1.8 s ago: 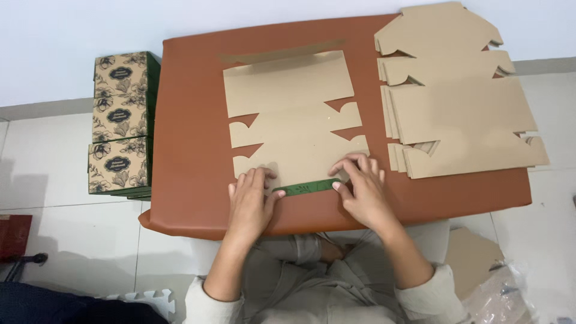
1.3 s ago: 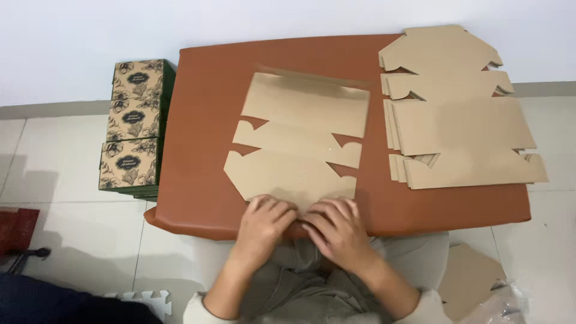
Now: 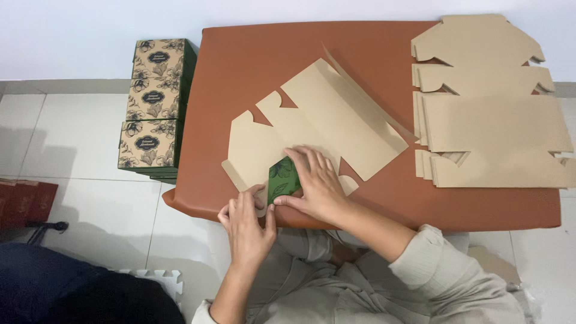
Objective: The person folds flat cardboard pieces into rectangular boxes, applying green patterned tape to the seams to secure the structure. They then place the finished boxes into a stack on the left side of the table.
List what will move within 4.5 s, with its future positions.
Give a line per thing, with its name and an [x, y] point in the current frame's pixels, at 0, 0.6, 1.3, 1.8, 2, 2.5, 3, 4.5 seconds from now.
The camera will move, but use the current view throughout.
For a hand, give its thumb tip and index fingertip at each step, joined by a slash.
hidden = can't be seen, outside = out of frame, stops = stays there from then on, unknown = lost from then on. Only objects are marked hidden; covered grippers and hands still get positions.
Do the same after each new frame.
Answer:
brown cardboard box blank with green printed side: [308, 135] [305, 136] [299, 145] [298, 142] [297, 141] [298, 140] [313, 129] [309, 137]
left hand: [272, 210]/[264, 188] [284, 202]/[275, 198] [265, 224]/[279, 210] [296, 202]/[295, 184] [296, 200]/[297, 184] [306, 191]/[281, 150] [279, 173]/[290, 169] [318, 173]/[302, 166]
right hand: [275, 202]/[286, 149] [324, 167]/[309, 152] [312, 184]/[311, 182] [301, 169]/[303, 144] [301, 174]/[305, 134] [343, 157]/[331, 134] [347, 215]/[351, 156] [354, 167]/[370, 127]

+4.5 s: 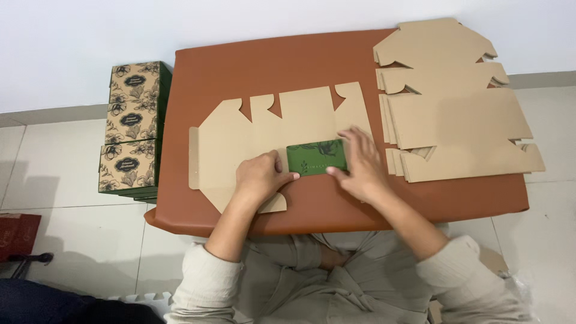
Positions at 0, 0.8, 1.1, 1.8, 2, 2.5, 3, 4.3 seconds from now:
brown cardboard box blank with green printed side: [282, 144] [276, 138] [272, 146] [272, 146] [272, 146] [272, 146] [290, 158] [281, 126]
left hand: [294, 178]/[278, 173] [274, 171]/[282, 166] [298, 188]/[303, 184] [320, 192]/[333, 180] [317, 192]/[333, 175] [335, 192]/[334, 176] [335, 204]/[345, 206] [245, 207]/[244, 206]
right hand: [328, 169]/[339, 131] [361, 192]/[353, 182] [359, 184]/[354, 183] [349, 164]/[355, 133] [344, 177]/[354, 140] [365, 172]/[360, 147] [387, 162]/[365, 139] [259, 201]/[251, 197]

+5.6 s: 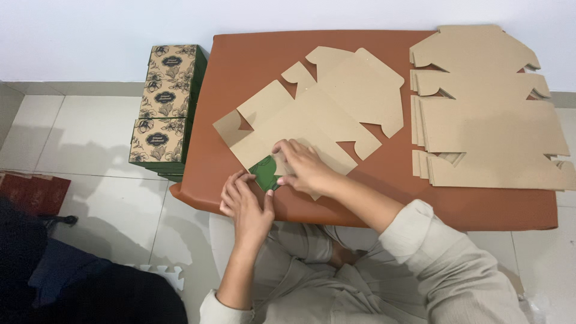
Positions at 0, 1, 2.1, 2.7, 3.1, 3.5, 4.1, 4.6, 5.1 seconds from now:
brown cardboard box blank with green printed side: [313, 119] [314, 118] [311, 131] [313, 131] [318, 133] [315, 139] [313, 137] stops
left hand: [273, 194]/[255, 180] [279, 182]/[262, 166] [280, 175]/[267, 170] [280, 175]/[268, 168] [273, 168]/[266, 164] [264, 187]/[275, 189] [317, 186]/[324, 170] [318, 179]/[323, 169] [327, 161]/[327, 158]
right hand: [280, 181]/[271, 151] [314, 208]/[302, 167] [306, 157]/[304, 123] [325, 161]/[318, 124] [339, 212]/[336, 147] [347, 178]/[336, 171] [341, 154]/[345, 137] [354, 156]/[348, 132] [386, 197]/[377, 151]

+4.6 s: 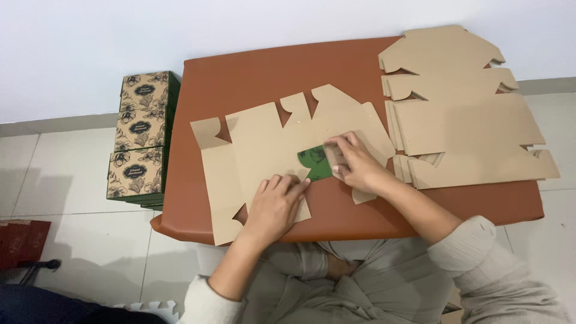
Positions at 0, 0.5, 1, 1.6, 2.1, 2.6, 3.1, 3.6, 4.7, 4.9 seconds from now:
brown cardboard box blank with green printed side: [292, 154] [291, 151] [291, 154] [288, 156] [289, 155] [301, 151] [314, 142] [310, 146] [305, 142] [307, 141]
left hand: [302, 196]/[306, 185] [309, 176]/[309, 173] [324, 192]/[321, 180] [330, 177]/[318, 176] [325, 180]/[315, 168] [242, 226]/[240, 225] [211, 187]/[224, 145] [231, 216]/[255, 186] [267, 225]/[260, 202] [274, 212]/[270, 175]
right hand: [336, 168]/[327, 144] [371, 208]/[357, 162] [370, 184]/[365, 184] [341, 182]/[361, 145] [379, 176]/[368, 155] [402, 130]/[380, 137] [340, 258]/[334, 214] [343, 231]/[340, 231] [359, 220]/[350, 196] [354, 211]/[340, 177]

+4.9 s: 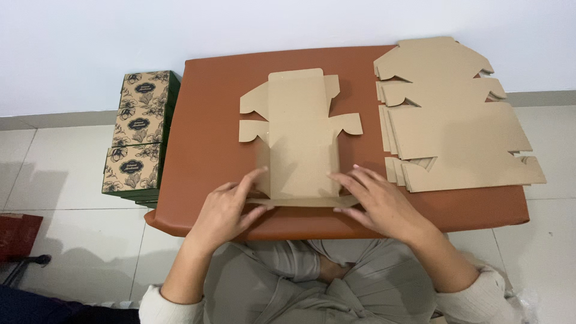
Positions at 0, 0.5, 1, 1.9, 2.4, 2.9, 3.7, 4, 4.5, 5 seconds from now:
brown cardboard box blank with green printed side: [301, 140] [300, 134] [312, 132] [341, 119] [345, 125] [345, 126] stops
left hand: [267, 209]/[264, 172] [266, 200]/[266, 186] [278, 181]/[286, 157] [319, 177]/[319, 174] [325, 168]/[325, 171] [326, 166]/[320, 169] [309, 161]/[308, 160] [313, 163]/[311, 161] [318, 167]/[314, 166] [313, 166]/[318, 164]
right hand: [344, 210]/[332, 176] [344, 190]/[339, 181] [337, 189]/[335, 191] [333, 167]/[330, 158] [336, 167]/[335, 161] [340, 168]/[341, 156] [339, 165]/[339, 161] [333, 167]/[335, 167] stops

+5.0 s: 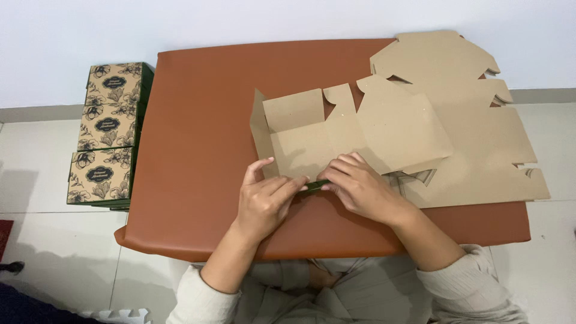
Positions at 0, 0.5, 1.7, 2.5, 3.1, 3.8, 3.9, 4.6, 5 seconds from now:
brown cardboard box blank with green printed side: [338, 142] [337, 142] [340, 148] [336, 150] [311, 149] [279, 161] [262, 171] [257, 190] [255, 190]
left hand: [300, 183]/[306, 181] [298, 180]/[302, 178] [288, 187]/[285, 190] [300, 190]/[300, 189] [315, 223]/[313, 198] [274, 212]/[270, 209] [281, 216]/[276, 212] [305, 222]/[309, 226] [304, 220]/[305, 227]
right hand: [320, 185]/[324, 184] [337, 181]/[330, 177] [331, 181]/[328, 186] [328, 187]/[327, 190] [328, 192]/[318, 197] [306, 278]/[297, 229] [322, 247]/[319, 239] [329, 222]/[329, 222] [321, 223]/[323, 222]

